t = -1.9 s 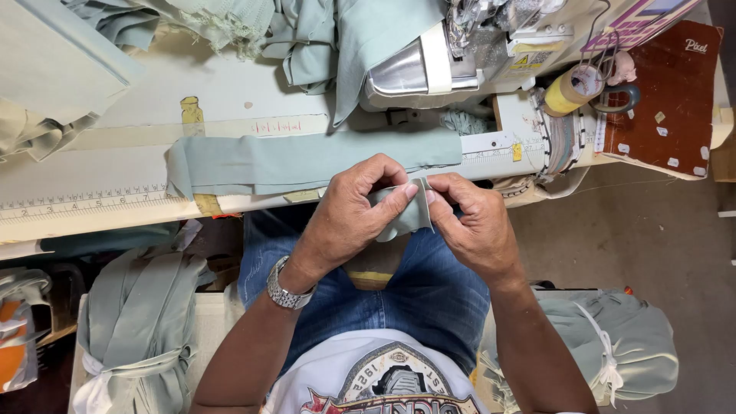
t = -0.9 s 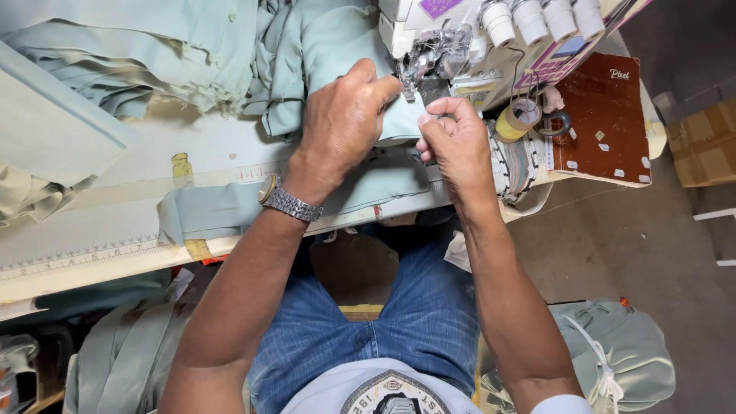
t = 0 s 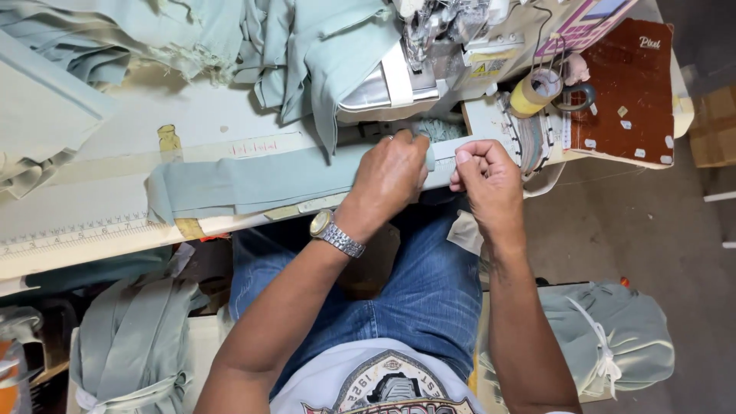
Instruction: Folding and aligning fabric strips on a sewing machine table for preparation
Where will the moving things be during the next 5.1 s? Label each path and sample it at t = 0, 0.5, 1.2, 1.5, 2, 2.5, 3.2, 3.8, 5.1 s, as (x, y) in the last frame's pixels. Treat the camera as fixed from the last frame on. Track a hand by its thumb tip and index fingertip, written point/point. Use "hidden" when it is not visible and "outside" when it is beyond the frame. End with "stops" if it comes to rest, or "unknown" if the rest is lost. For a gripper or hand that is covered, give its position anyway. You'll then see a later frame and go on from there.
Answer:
pale green fabric strip: (299, 175) (298, 173) (343, 136) (354, 141) (391, 228) (392, 226) (379, 226) (395, 91) (340, 62)
pale green fabric strip: hidden hidden (284, 180) (284, 180) (284, 180) (284, 180) (284, 180) (284, 180) (388, 169)
left hand: (419, 166)/(418, 155) (422, 158)/(416, 158) (253, 156)/(259, 121) (107, 181)/(129, 133) (406, 214)/(412, 191) (395, 211)/(403, 206) (396, 215)/(390, 200) (395, 62)/(405, 63) (184, 215)/(208, 166)
right hand: (462, 153)/(460, 151) (461, 158)/(457, 155) (425, 104)/(437, 134) (556, 104)/(556, 121) (410, 188)/(401, 190) (410, 203)/(401, 205) (394, 217)/(387, 218) (434, 89)/(439, 82) (618, 126)/(618, 126)

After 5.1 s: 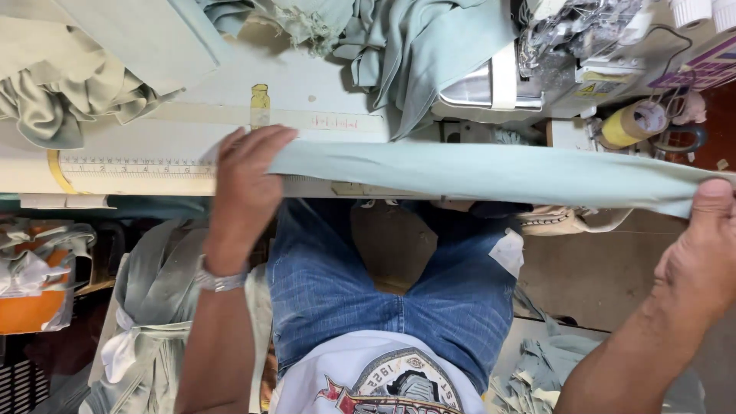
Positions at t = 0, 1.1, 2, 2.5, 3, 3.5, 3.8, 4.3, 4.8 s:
pale green fabric strip: (471, 173) (464, 234) (496, 94) (448, 42) (448, 42) (448, 42) (448, 42) (448, 42) hidden
stack of pale green fabric strips: (149, 40) (149, 40) (149, 40) (149, 40) outside outside (136, 44) (373, 154) (356, 150)
left hand: (261, 174)/(294, 133) (479, 212)/(465, 205) (497, 65)/(504, 66) outside outside (27, 34)/outside (156, 101)/(46, 52) (285, 137)/(239, 83) outside
right hand: (722, 180)/(720, 180) (486, 215)/(468, 214) (533, 96)/(542, 95) (552, 179)/(555, 176) unknown

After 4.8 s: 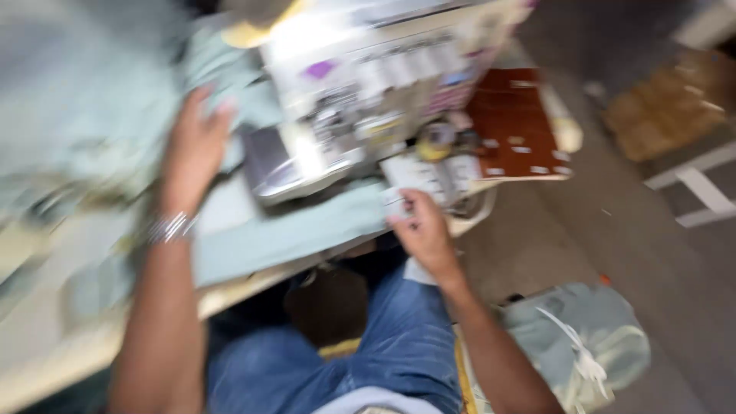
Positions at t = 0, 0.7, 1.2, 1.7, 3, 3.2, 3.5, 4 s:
stack of pale green fabric strips: (253, 244) (199, 274) stops
pale green fabric strip: hidden (352, 213) (304, 219) (252, 246) (283, 247) (262, 217) (234, 237) (260, 236)
left hand: (224, 108)/(210, 84) (351, 222)/(350, 222) unknown
right hand: (395, 220)/(403, 193) (406, 232)/(402, 230) (358, 211)/(352, 217) (408, 200)/(403, 200) (340, 246)/(343, 245) (395, 182)/(402, 173) (395, 191)/(400, 188) (396, 203)/(386, 196)

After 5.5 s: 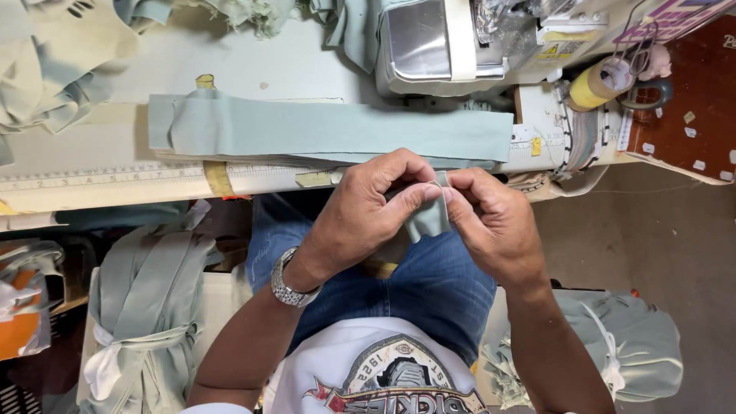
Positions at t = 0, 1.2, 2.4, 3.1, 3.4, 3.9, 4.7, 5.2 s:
pale green fabric strip: (425, 219) (469, 63) (410, 17) (410, 17) (410, 17) (410, 17) hidden hidden
pale green fabric strip: (333, 127) (333, 127) (457, 137) (411, 218) (445, 214) (431, 219) (462, 60) outside
left hand: (437, 188)/(430, 188) (464, 27)/(462, 27) (410, 152)/(430, 121) (394, 188)/(404, 188) (445, 194)/(445, 197) (438, 192)/(430, 189) (460, 33)/(467, 36) outside
right hand: (443, 192)/(434, 185) (499, 63)/(505, 62) (541, 147)/(532, 144) (441, 187)/(438, 185) (443, 195)/(449, 203) (447, 201)/(428, 204) (497, 64)/(507, 60) (501, 80)/(508, 79)

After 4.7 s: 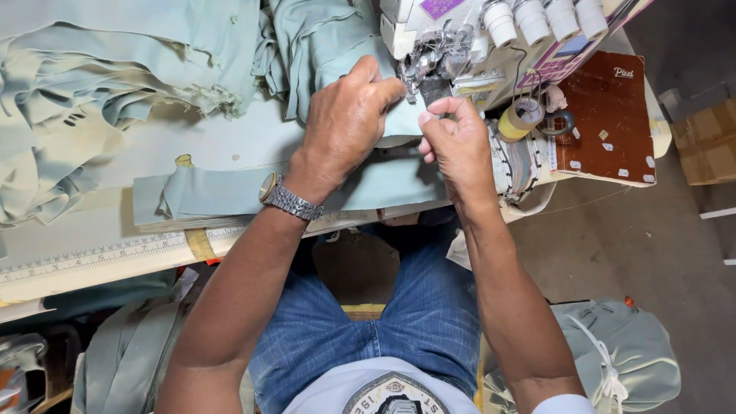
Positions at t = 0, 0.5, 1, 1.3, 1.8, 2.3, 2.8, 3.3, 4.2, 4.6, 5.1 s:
pale green fabric strip: (393, 117) (363, 52) (320, 82) (320, 82) (320, 82) (320, 82) (320, 82) (320, 82) hidden hidden hidden
pale green fabric strip: (339, 187) (339, 187) (298, 187) (301, 186) (387, 171) (384, 229) (385, 235) (393, 202) (359, 73) (323, 84) (323, 84)
left hand: (386, 98)/(392, 100) (355, 45)/(352, 47) (443, 186)/(442, 173) (442, 183)/(437, 181) (196, 192)/(217, 157) (365, 211)/(364, 213) (391, 206)/(382, 214) (398, 161)/(401, 147) (361, 51)/(367, 55) (427, 170)/(427, 157) (439, 177)/(439, 178)
right hand: (423, 117)/(430, 112) (429, 129)/(435, 127) (476, 186)/(478, 180) (487, 185)/(479, 185) (566, 148)/(564, 140) (406, 203)/(395, 201) (400, 208)/(388, 208) (423, 161)/(413, 159) (418, 129)/(427, 121) (487, 183)/(486, 175) (490, 179)/(479, 181)

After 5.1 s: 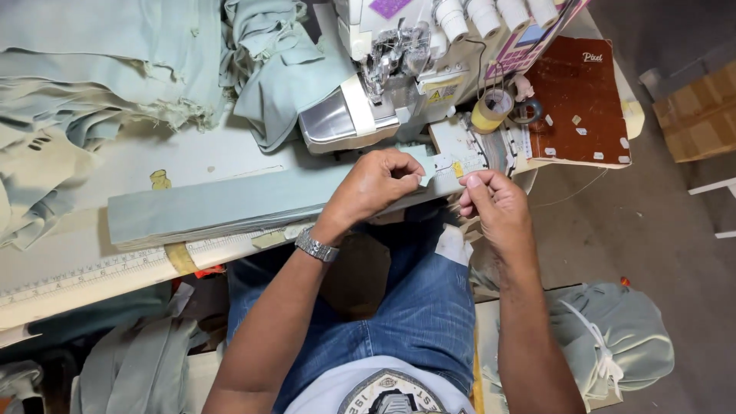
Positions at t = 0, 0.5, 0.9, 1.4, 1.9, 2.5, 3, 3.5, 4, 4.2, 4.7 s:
pale green fabric strip: (270, 193) (340, 185) (275, 233) (382, 246) (370, 252) (375, 207) (371, 124) (318, 83) stops
pale green fabric strip: hidden hidden hidden (261, 208) (261, 208) (261, 208) (261, 208) (261, 208) (291, 199) (302, 194) (278, 202)
left hand: (421, 179)/(421, 179) (233, 219)/(250, 173) (166, 265)/(134, 229) (384, 221)/(379, 230) (380, 222)/(376, 233) (375, 180)/(379, 166) (372, 101)/(372, 97) (389, 151)/(394, 142) (431, 181)/(431, 178) (421, 193)/(417, 170) (52, 234)/(64, 209)
right hand: (472, 176)/(461, 179) (453, 160)/(443, 175) (428, 191)/(431, 197) (396, 223)/(385, 221) (397, 221)/(387, 219) (403, 178)/(395, 173) (399, 123)/(405, 119) (475, 178)/(476, 170) (472, 185)/(461, 184) (426, 177)/(417, 180) (473, 169)/(471, 183)

